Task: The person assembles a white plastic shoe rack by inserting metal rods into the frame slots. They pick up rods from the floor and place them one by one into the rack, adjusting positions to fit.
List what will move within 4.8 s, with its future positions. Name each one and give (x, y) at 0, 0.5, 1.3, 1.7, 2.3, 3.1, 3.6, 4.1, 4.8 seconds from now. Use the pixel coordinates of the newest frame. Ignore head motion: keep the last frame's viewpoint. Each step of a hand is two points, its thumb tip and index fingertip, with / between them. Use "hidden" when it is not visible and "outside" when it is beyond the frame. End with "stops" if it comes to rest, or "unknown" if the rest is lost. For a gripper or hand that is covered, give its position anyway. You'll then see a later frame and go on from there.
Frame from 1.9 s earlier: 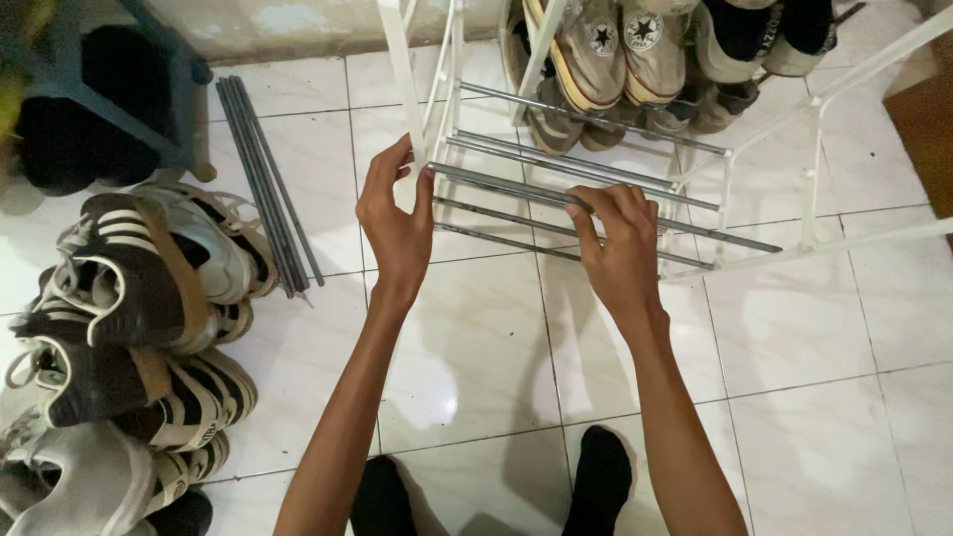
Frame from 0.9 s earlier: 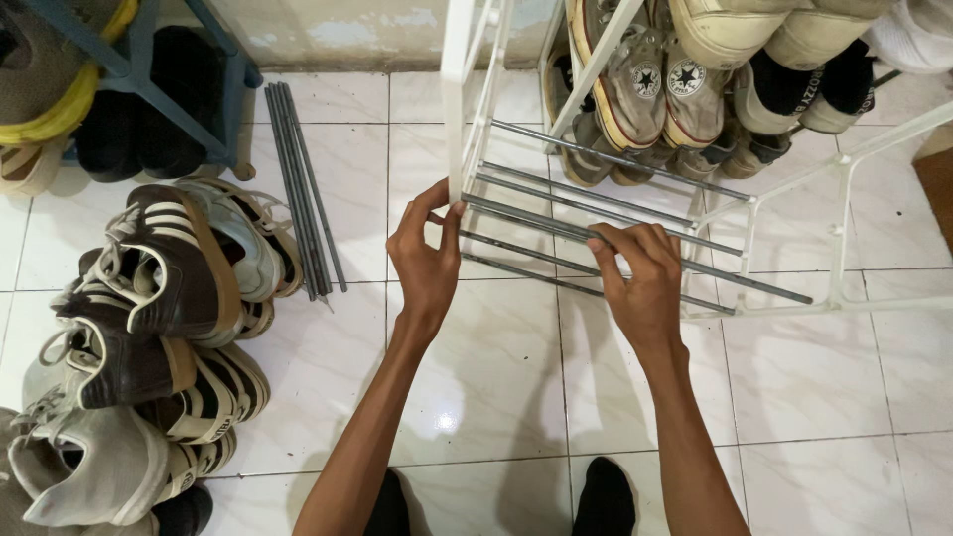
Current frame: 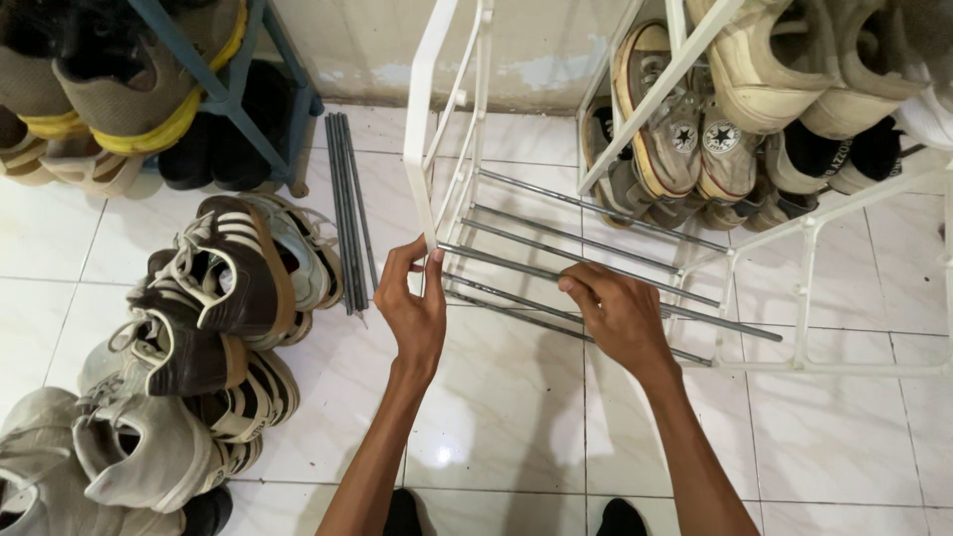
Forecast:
gray metal rod: (610, 292) (601, 290) (597, 298) (596, 294) (587, 300) (580, 294) (576, 283) (576, 268) (555, 258)
left hand: (438, 249)/(432, 240) (424, 237)/(416, 223) (426, 239)/(417, 230) (418, 238)/(410, 228) (423, 235)/(413, 222) (435, 251)/(422, 249) (612, 284)/(620, 270) (716, 327)/(725, 310) (718, 322)/(746, 309)
right hand: (566, 280)/(563, 280) (524, 272)/(531, 259) (513, 269)/(509, 275) (499, 261)/(511, 256) (497, 264)/(510, 266) (495, 252)/(508, 259) (636, 261)/(637, 268) (731, 323)/(732, 328) (741, 331)/(767, 311)

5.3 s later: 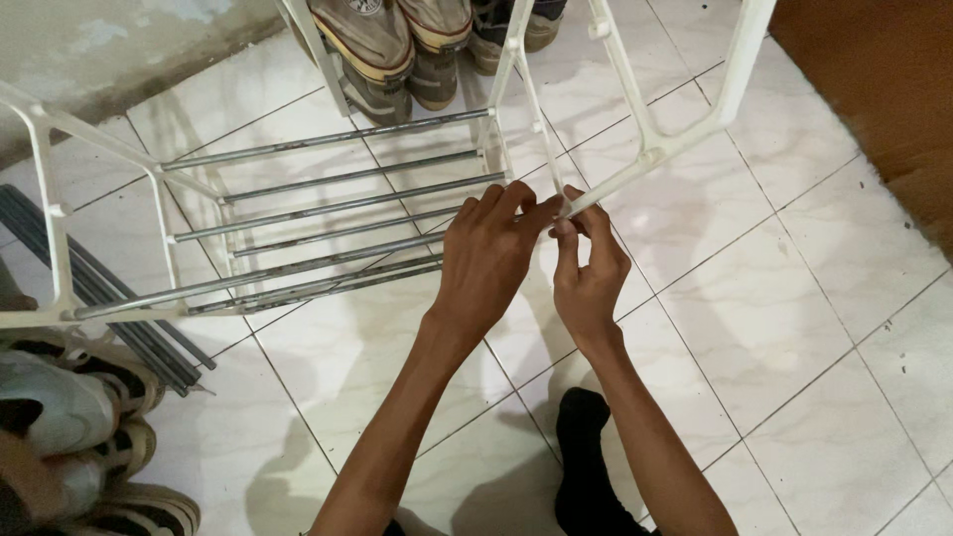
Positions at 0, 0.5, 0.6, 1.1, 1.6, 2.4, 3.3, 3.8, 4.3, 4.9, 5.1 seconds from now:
gray metal rod: (322, 265) (321, 264) (321, 264) (324, 263) (321, 266) (319, 274) (355, 261) (384, 237) (397, 212) (414, 180) (414, 180)
left hand: (537, 224)/(557, 199) (540, 223)/(553, 206) (540, 220)/(553, 203) (540, 220)/(547, 210) (527, 224)/(523, 209) (536, 229)/(525, 221) (550, 222)/(550, 201) (394, 258)/(396, 235) (341, 276)/(338, 240) (170, 345)/(159, 338) (138, 393)/(126, 385)
right hand: (568, 219)/(572, 190) (565, 215)/(573, 174) (565, 215)/(574, 174) (564, 214)/(570, 176) (560, 216)/(566, 178) (555, 228)/(565, 186) (583, 221)/(603, 192) (461, 233)/(451, 208) (445, 218)/(436, 204) (213, 378)/(202, 372) (173, 397)/(165, 388)

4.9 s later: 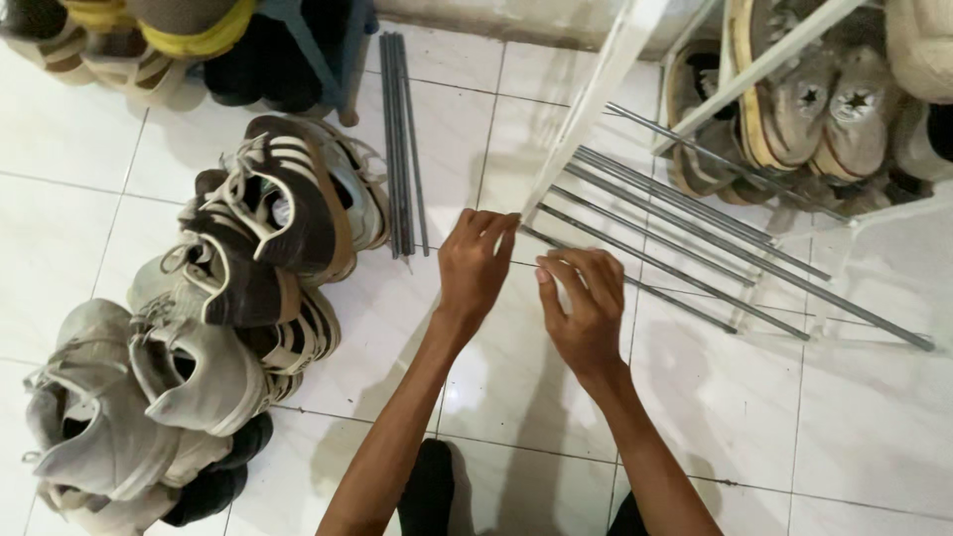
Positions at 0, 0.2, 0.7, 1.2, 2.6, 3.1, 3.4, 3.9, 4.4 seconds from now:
gray metal rod: hidden hidden (416, 128) (424, 132) (448, 161) (489, 224) (530, 258) (586, 295) (613, 303)
gray metal rod: hidden hidden hidden hidden (443, 163) (486, 228) (525, 261) (579, 297) (604, 309)
left hand: (510, 227)/(513, 218) (431, 237)/(430, 227) (414, 255)/(411, 234) (413, 252)/(418, 234) (433, 256)/(435, 234) (494, 260)/(508, 249) (537, 272)/(543, 269) (573, 292)/(579, 285) (587, 293)/(587, 296)
right hand: (541, 270)/(543, 261) (471, 259)/(472, 249) (423, 240)/(424, 217) (425, 238)/(426, 215) (478, 278)/(472, 264) (551, 316)/(546, 308) (609, 333)/(604, 327) (680, 351)/(672, 342) (647, 325)/(652, 314)

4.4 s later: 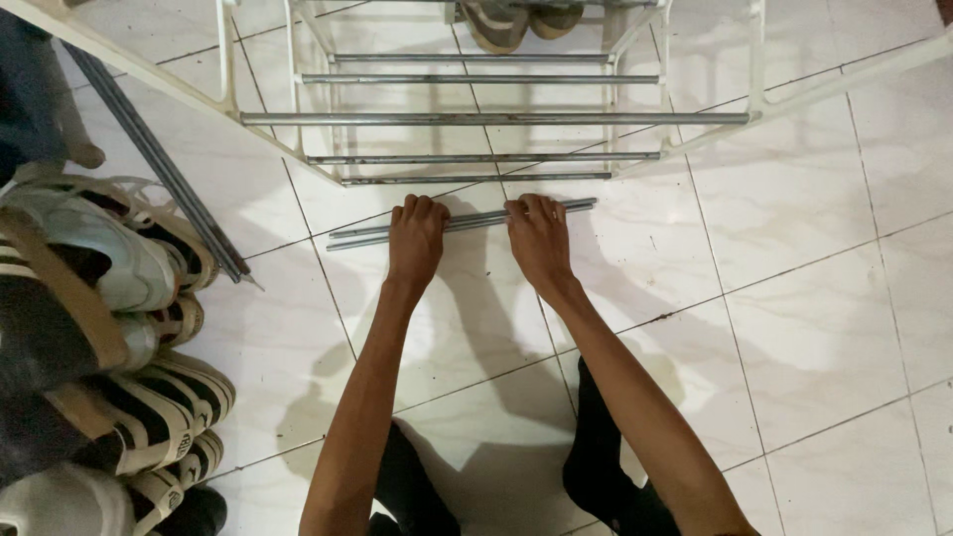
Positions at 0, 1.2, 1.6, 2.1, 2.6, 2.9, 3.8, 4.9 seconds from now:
gray metal rod: (465, 217) (509, 189) (514, 154) (500, 88) (574, 58) (572, 86) (516, 147) (524, 152)
gray metal rod: (460, 228) (467, 251) stops
left hand: (439, 218)/(442, 221) (490, 196)/(504, 186) (460, 154)/(468, 137) (379, 123)/(373, 82) (359, 102)/(279, 51) (334, 147)/(244, 106) (304, 205)/(213, 163) (298, 205)/(203, 159)
right hand: (509, 220)/(508, 207) (513, 189)/(538, 190) (502, 164)/(527, 163) (464, 108)/(489, 88) (526, 63)/(537, 48) (525, 101)/(535, 82) (475, 164)/(464, 140) (471, 168)/(468, 148)

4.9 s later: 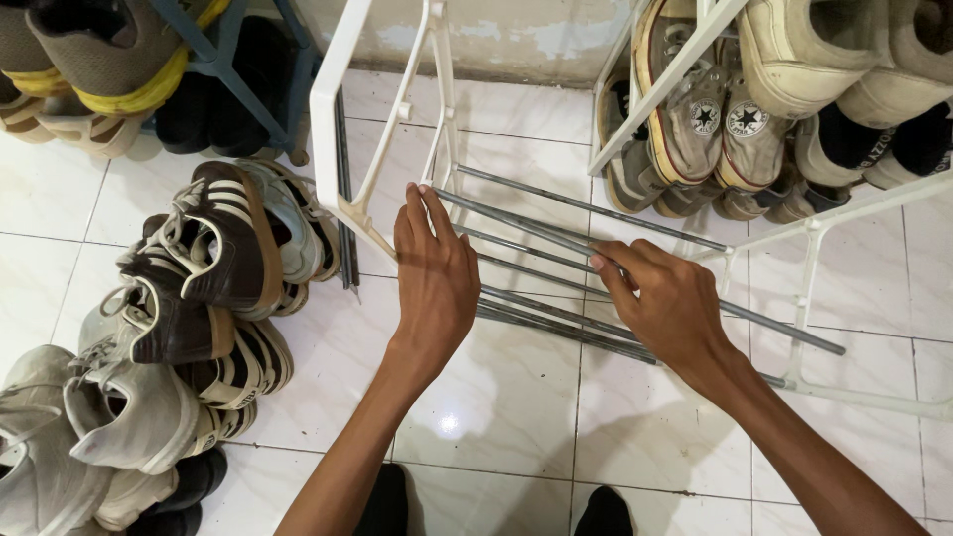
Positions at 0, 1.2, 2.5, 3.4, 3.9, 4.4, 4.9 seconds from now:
gray metal rod: (637, 270) (636, 276) (620, 246) (617, 253) (626, 240) (622, 247) (622, 249)
left hand: (459, 241)/(424, 189) (453, 243)/(424, 186) (441, 231)/(412, 177) (433, 227)/(423, 183) (442, 221)/(414, 177) (435, 230)/(430, 200) (437, 230)/(419, 184)
right hand: (595, 264)/(597, 251) (593, 268)/(595, 255) (575, 245)/(584, 239) (571, 240)/(576, 260) (562, 233)/(575, 222) (568, 239)/(577, 236) (567, 243)/(583, 242)

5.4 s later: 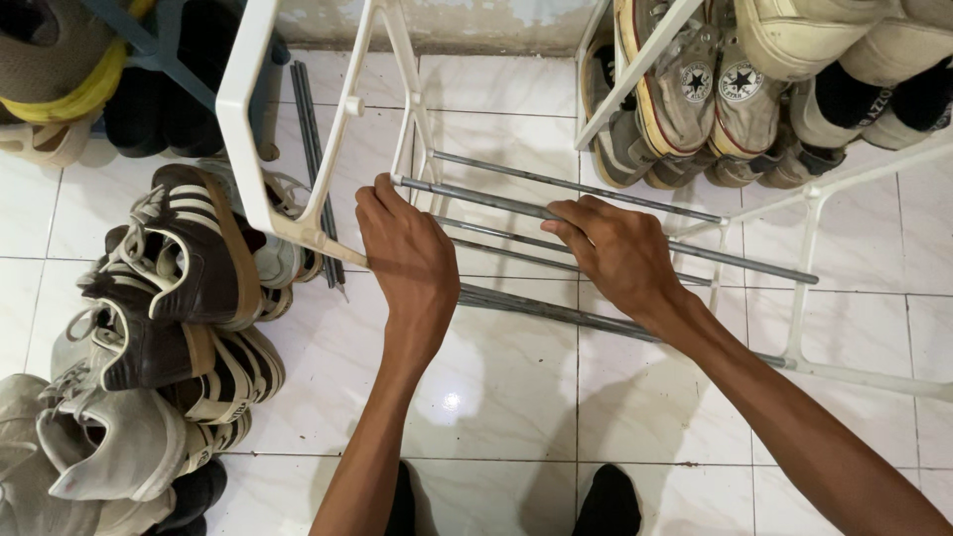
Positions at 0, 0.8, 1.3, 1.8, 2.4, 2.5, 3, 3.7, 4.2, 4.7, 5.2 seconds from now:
gray metal rod: (608, 229) (604, 234) (591, 230) (600, 231) (569, 216) (573, 219) (566, 216) (568, 217) (564, 218) (562, 212) (572, 215)
left hand: (413, 222)/(395, 183) (417, 222)/(395, 190) (425, 219)/(376, 172) (430, 218)/(399, 169) (683, 261)/(715, 226) (714, 263)/(746, 228) (738, 277)/(786, 260) (738, 280)/(785, 265) (739, 282)/(784, 268) (765, 272)/(750, 262) (776, 272)/(763, 264)
right hand: (548, 228)/(554, 215) (543, 224)/(559, 254) (531, 231)/(550, 220) (546, 229)/(561, 220) (706, 304)/(756, 263) (712, 313)/(762, 279) (717, 321)/(763, 315) (726, 314)/(778, 308) (729, 310)/(791, 290) (738, 316)/(770, 290) (733, 307)/(765, 304)

